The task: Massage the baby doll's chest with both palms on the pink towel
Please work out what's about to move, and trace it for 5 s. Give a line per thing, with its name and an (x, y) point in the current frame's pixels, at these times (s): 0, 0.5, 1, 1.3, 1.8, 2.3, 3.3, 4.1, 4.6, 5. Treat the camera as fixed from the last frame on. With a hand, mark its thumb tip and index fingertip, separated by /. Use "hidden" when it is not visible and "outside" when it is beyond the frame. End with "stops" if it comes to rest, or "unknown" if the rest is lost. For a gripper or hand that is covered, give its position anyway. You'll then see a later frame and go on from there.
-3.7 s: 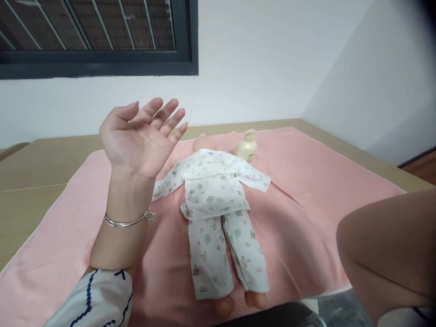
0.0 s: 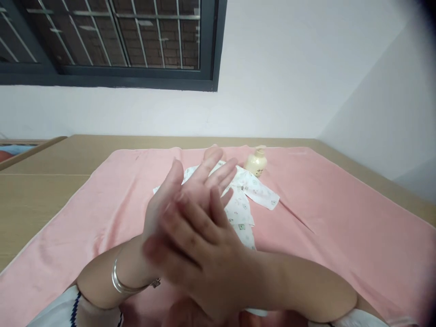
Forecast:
baby doll in white patterned pajamas: (235, 209) (235, 209) (235, 209) (235, 209) (218, 212) stops
right hand: (153, 311)/(140, 240) outside/(137, 257) outside/(166, 237) (192, 213)/(183, 180) (215, 171)/(209, 166) (215, 173)/(212, 165) (216, 178)/(217, 166) (215, 176)/(212, 168) (220, 179)/(219, 171) (219, 174)/(221, 166)

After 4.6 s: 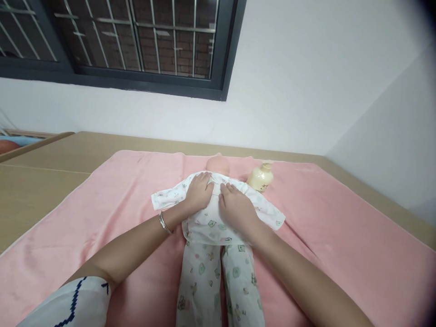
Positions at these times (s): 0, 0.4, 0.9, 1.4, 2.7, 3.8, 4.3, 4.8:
left hand: (212, 183)/(211, 174) (214, 188)/(214, 178) (214, 192)/(216, 182) (213, 184)/(211, 175) (219, 195)/(219, 184) (214, 183)/(215, 179) (212, 185)/(212, 179) (212, 184)/(213, 175)
right hand: (222, 192)/(221, 183) (221, 187)/(224, 178) (220, 185)/(225, 176) (220, 186)/(222, 176) (223, 183)/(222, 177) (218, 192)/(218, 181) (218, 194)/(220, 183) (219, 189)/(219, 180)

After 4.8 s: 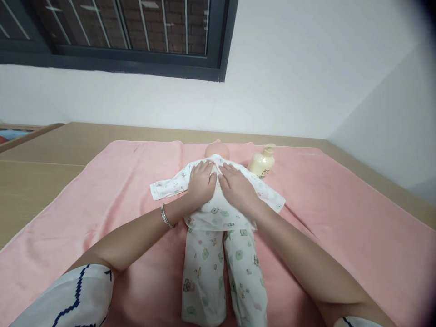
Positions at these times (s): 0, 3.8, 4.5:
left hand: (212, 171)/(213, 162) (242, 145)/(250, 146) (245, 132)/(260, 143)

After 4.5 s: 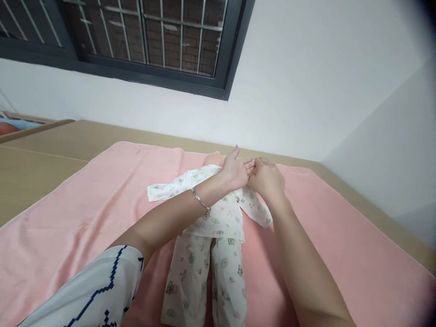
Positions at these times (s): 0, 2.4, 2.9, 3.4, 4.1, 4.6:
right hand: (257, 168)/(253, 162) (247, 249)/(249, 169) unknown

